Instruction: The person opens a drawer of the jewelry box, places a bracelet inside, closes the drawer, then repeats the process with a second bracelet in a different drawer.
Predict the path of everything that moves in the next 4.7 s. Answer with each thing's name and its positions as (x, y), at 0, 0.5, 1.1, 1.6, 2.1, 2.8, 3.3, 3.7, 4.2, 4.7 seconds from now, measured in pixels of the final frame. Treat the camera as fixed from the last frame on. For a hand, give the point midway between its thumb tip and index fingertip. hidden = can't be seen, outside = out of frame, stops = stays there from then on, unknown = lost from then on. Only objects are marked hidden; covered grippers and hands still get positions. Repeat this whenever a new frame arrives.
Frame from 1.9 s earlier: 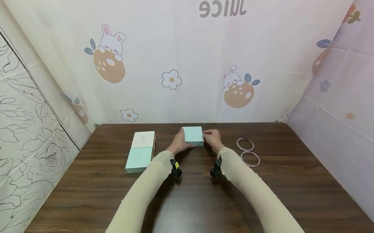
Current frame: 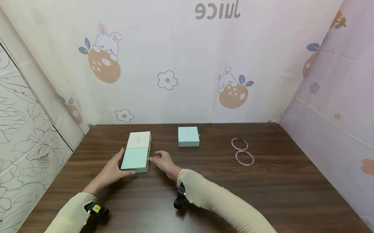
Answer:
mint green jewelry box: (135, 159) (135, 160) (135, 160) (141, 162) (154, 161) (174, 160) (183, 162) (187, 165) stops
left hand: (133, 160) (134, 161) (134, 161) (140, 162) (154, 161) (174, 159) (183, 162) (187, 165) stops
right hand: (157, 157) (150, 160) (149, 161) (155, 162) (169, 161) (190, 160) (199, 162) (203, 166) stops

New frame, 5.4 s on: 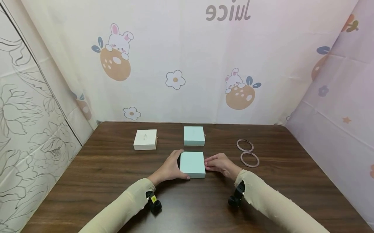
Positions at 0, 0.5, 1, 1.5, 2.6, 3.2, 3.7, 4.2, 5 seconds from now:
right hand: (210, 164) (211, 164) (212, 165) (214, 165) (223, 165) (224, 166) (225, 165) (227, 166) (231, 167)

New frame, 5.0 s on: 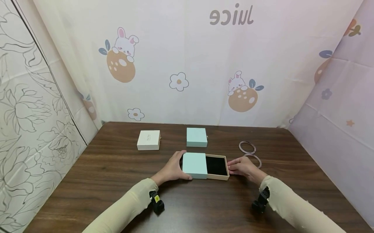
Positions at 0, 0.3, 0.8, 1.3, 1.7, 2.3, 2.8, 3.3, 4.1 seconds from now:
right hand: (234, 168) (234, 169) (235, 167) (247, 157) (255, 155) (263, 157) (265, 160) (263, 158) (262, 159)

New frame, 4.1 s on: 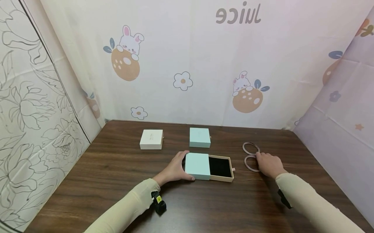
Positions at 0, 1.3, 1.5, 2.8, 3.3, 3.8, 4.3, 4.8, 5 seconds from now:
pale purple bangle: (254, 163) (248, 162) (246, 161) (225, 162) (221, 164) (220, 166) stops
right hand: (266, 161) (262, 160) (259, 159) (238, 162) (234, 160) (232, 162) stops

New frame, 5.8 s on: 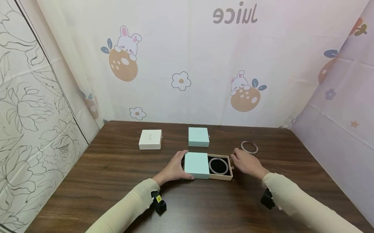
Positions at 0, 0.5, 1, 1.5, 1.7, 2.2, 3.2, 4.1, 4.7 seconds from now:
pale purple bangle: (219, 166) (219, 166) (219, 166) (219, 166) (219, 166) (217, 166) (210, 165) stops
right hand: (238, 158) (239, 167) (239, 167) (237, 169) (236, 169) (235, 169) (225, 166) (220, 166) (219, 166)

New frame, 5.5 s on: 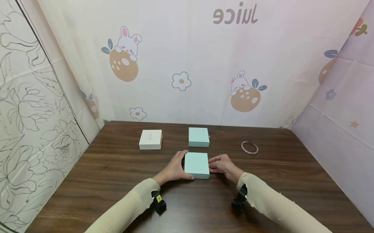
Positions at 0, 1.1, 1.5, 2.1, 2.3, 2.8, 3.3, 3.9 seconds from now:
mint green jewelry box: (197, 165) (198, 165) (204, 157) (218, 140) (220, 135) (223, 132) (222, 135) (223, 137)
left hand: (197, 164) (197, 164) (203, 156) (219, 141) (221, 136) (225, 134) (223, 138) (224, 145)
right hand: (214, 165) (215, 163) (221, 156) (234, 137) (237, 133) (240, 130) (238, 133) (239, 137)

